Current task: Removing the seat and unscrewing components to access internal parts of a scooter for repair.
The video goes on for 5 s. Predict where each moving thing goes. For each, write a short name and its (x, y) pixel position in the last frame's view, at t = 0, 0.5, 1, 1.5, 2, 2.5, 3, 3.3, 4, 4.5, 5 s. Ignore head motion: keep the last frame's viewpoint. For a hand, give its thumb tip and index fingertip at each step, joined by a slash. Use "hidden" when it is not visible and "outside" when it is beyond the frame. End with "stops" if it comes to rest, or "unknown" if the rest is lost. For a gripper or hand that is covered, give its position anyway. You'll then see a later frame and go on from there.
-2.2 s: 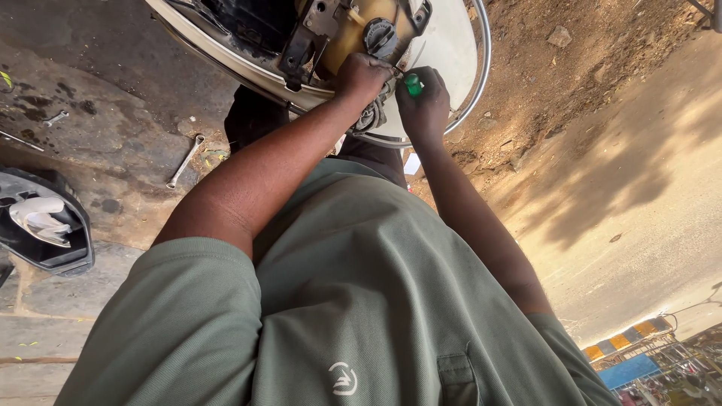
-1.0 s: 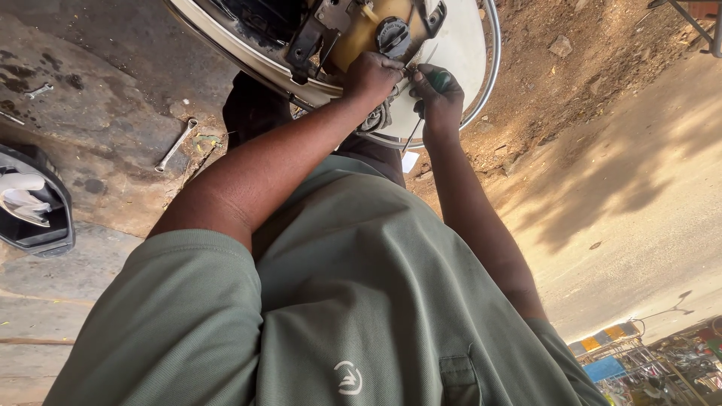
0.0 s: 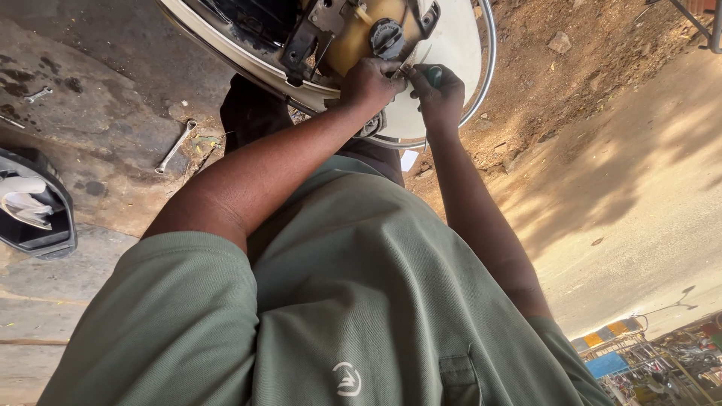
green-handled screwdriver: (432, 88) (429, 96) (431, 94) (431, 91) (432, 91) (434, 90) (433, 89) (433, 90) (426, 67) (422, 71) (419, 65)
left hand: (406, 82)/(401, 66) (397, 79)/(397, 72) stops

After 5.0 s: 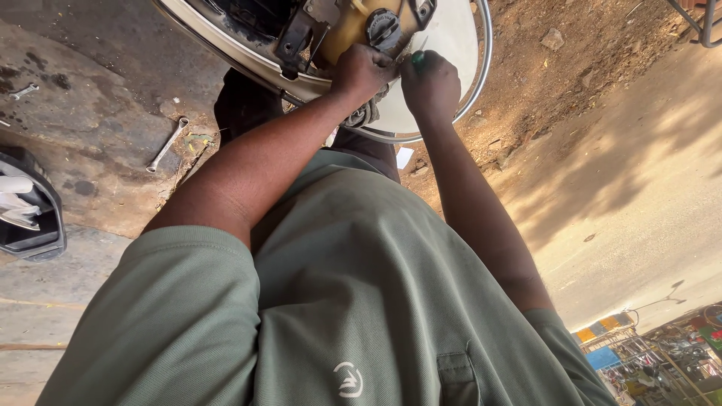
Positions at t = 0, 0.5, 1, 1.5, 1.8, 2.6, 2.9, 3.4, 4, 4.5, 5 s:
green-handled screwdriver: (417, 60) (421, 61) (451, 96) (439, 93) (437, 94) (432, 90) (430, 94) (429, 96) (434, 102) stops
dirty grey rag: (363, 114) (364, 114) (362, 111) (360, 110) (359, 110) (359, 110) (359, 109) (357, 107) stops
left hand: (400, 69)/(392, 71) (402, 70)/(394, 70) (400, 71)/(392, 73) (398, 71)/(391, 72) (396, 71)/(391, 71) (398, 70)/(391, 69) (394, 70)/(391, 67) (391, 67)/(389, 66) (389, 70)/(388, 66) stops
right hand: (407, 56)/(417, 69) (407, 59)/(419, 68) (469, 103)/(477, 97) (454, 101)/(463, 98) (456, 103)/(464, 100) (435, 97)/(443, 84) (430, 101)/(442, 94) (437, 106)/(463, 95) (438, 117)/(468, 108) (430, 114)/(456, 117) (428, 120)/(453, 119)

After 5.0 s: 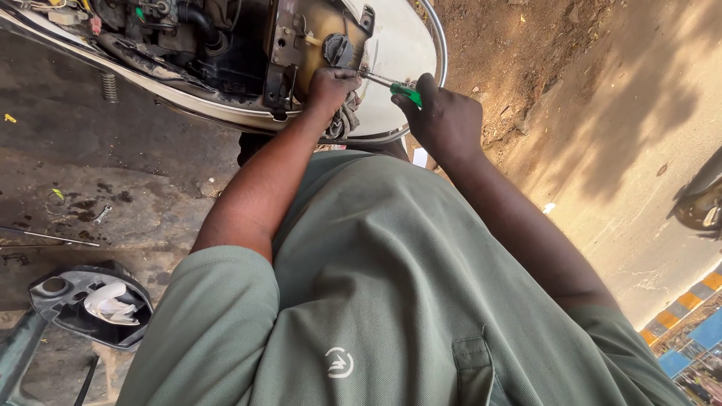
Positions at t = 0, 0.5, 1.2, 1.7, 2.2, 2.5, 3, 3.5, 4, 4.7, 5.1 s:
left hand: (359, 80)/(359, 77) (359, 79)/(360, 77) (364, 77)/(360, 66) (365, 75)/(361, 68) (367, 76)/(362, 60) (367, 76)/(362, 61) (366, 76)/(361, 64) stops
right hand: (398, 101)/(418, 92) (398, 101)/(421, 75) (416, 89)/(430, 85) (412, 91)/(425, 85) (395, 97)/(408, 85) (392, 98)/(401, 84) (397, 92)/(417, 83) (399, 86)/(421, 76) (402, 88)/(424, 70) (402, 90)/(419, 83) (404, 88)/(429, 82)

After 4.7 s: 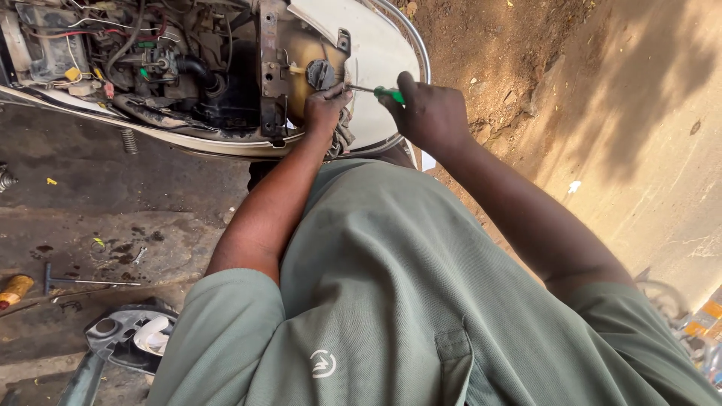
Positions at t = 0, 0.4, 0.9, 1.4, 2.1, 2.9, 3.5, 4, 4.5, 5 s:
green-handled screwdriver: (381, 91) (384, 94) (382, 91) (379, 93) (389, 88) (375, 95) (385, 86) (384, 95) (431, 69) (394, 57)
dirty grey rag: (342, 136) (341, 137) (322, 143) (256, 156) (197, 230) (329, 142) (330, 139) (329, 145) (340, 143) (343, 144)
left hand: (352, 93)/(347, 83) (351, 95)/(348, 86) (347, 113)/(343, 93) (258, 114)/(258, 103) (176, 196)/(179, 192) (350, 107)/(342, 98) (344, 111)/(344, 104) (347, 111)/(344, 99) (353, 108)/(347, 95) (349, 106)/(346, 104)
right hand: (381, 105)/(397, 95) (385, 102)/(409, 92) (386, 99)/(404, 88) (386, 102)/(399, 83) (393, 96)/(416, 90) (383, 105)/(397, 93) (394, 89)/(418, 85) (393, 103)/(405, 87) (411, 68)/(415, 54) (353, 81)/(345, 73)

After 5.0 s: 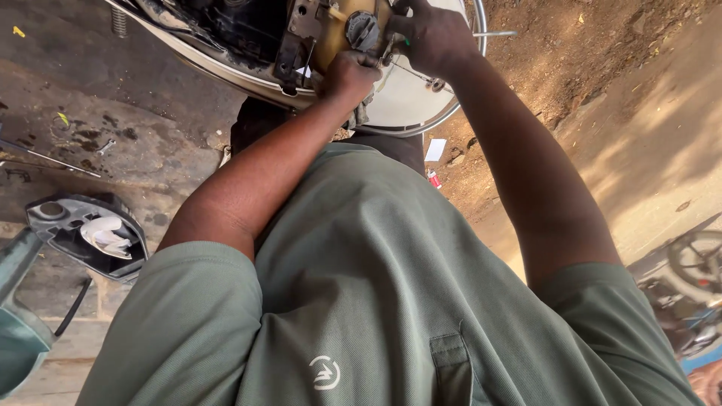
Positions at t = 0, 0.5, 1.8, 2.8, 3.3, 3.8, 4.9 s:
green-handled screwdriver: (451, 38) (435, 46) (420, 60) (420, 75) (415, 71) (419, 74) (413, 72)
left hand: (381, 73)/(378, 69) (388, 74)/(384, 65) (389, 75)/(384, 61) (386, 71)/(383, 61) (385, 70)/(383, 62) (387, 73)/(383, 62) (391, 47)/(377, 68)
right hand: (396, 48)/(390, 35) (409, 47)/(406, 19) (433, 48)/(449, 46) (423, 81)/(435, 76) (416, 81)/(429, 77) (424, 81)/(436, 78) (416, 80)/(429, 74)

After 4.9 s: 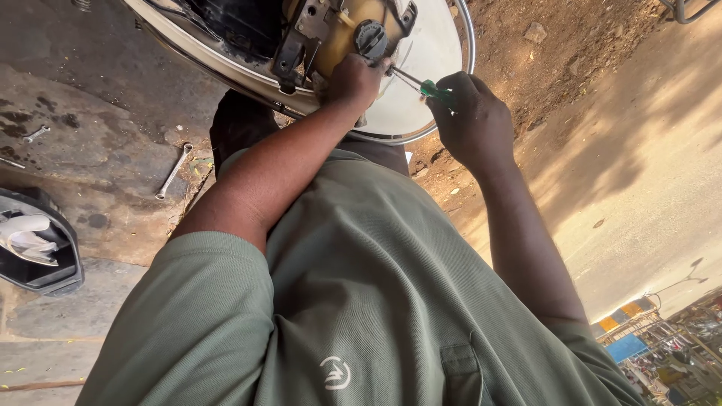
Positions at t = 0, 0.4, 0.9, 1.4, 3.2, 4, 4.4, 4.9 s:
green-handled screwdriver: (429, 88) (478, 146) (471, 146) (474, 153) hidden hidden hidden hidden
dirty grey rag: (359, 118) (355, 122) (347, 121) hidden hidden (402, 37) (284, 71) (143, 112)
left hand: (390, 62)/(374, 80) (388, 66)/(372, 82) (377, 63)/(364, 83) (376, 81)/(369, 78) unknown
right hand: (431, 96)/(443, 91) (468, 114)/(481, 88) (407, 134)/(455, 71) (411, 130)/(453, 74) (431, 109)/(413, 129) (432, 107)/(418, 125) (443, 85)/(460, 83) (419, 76)/(450, 56)

